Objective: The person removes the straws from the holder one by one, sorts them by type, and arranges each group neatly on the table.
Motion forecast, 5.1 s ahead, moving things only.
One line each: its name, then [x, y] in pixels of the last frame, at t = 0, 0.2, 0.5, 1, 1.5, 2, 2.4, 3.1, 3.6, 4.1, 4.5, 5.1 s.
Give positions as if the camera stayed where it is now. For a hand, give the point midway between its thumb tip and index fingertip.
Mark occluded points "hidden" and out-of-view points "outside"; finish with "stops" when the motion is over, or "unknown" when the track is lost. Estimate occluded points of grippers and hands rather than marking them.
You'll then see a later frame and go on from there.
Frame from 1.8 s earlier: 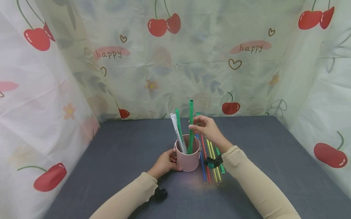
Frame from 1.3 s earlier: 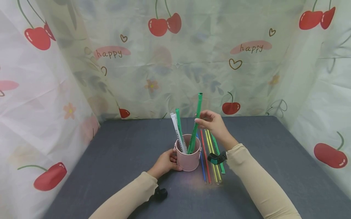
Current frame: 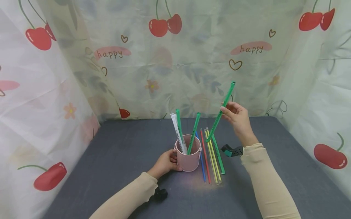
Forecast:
green wrapped straw: [222, 112] [223, 115] [224, 119] [226, 126] [224, 136] [223, 143] [222, 148] [223, 151] stops
right hand: [220, 106] [221, 108] [222, 111] [224, 116] [221, 124] [219, 132] [217, 137] [218, 140] stops

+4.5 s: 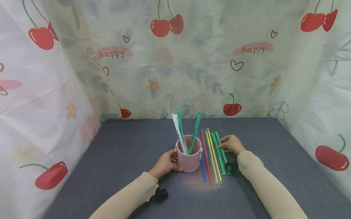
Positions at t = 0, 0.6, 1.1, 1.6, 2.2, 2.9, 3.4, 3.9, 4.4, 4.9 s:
right hand: [218, 143] [218, 143] [218, 143] [218, 143] [219, 143] [219, 143] [220, 140] [215, 129] [207, 124] [201, 125]

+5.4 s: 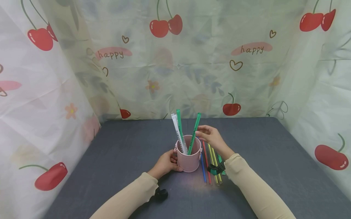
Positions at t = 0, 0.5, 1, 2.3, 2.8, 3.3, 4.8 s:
green wrapped straw: [194, 134] [194, 134] [195, 134] [199, 129] [202, 126] [206, 123] [223, 124]
right hand: [196, 129] [194, 132] [192, 133] [197, 126] [200, 121] [205, 116] [223, 114]

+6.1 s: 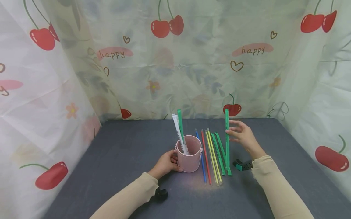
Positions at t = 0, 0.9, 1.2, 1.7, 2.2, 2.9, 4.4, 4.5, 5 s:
green wrapped straw: [228, 141] [229, 148] [228, 150] [228, 152] stops
right hand: [226, 125] [225, 134] [224, 136] [224, 140] stops

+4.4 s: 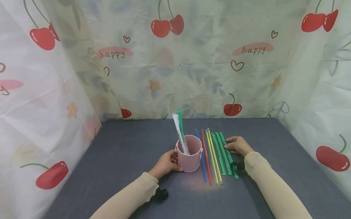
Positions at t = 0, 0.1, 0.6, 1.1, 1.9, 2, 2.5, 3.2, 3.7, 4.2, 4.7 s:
green wrapped straw: [229, 155] [229, 155] [229, 154] [225, 144] stops
right hand: [224, 142] [224, 142] [224, 142] [224, 142] [214, 130] [212, 128] [201, 124] [188, 126] [183, 127] [181, 128] [180, 131]

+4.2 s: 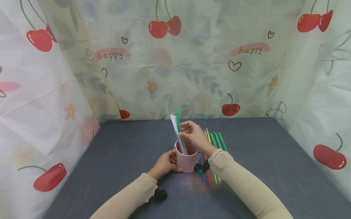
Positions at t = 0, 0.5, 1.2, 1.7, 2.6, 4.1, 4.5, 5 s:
green wrapped straw: [180, 130] [179, 131] [179, 131] [181, 131] [190, 128] [205, 118] [210, 116] [217, 114]
right hand: [180, 129] [179, 131] [179, 131] [181, 130] [190, 125] [206, 112] [212, 110] [220, 108]

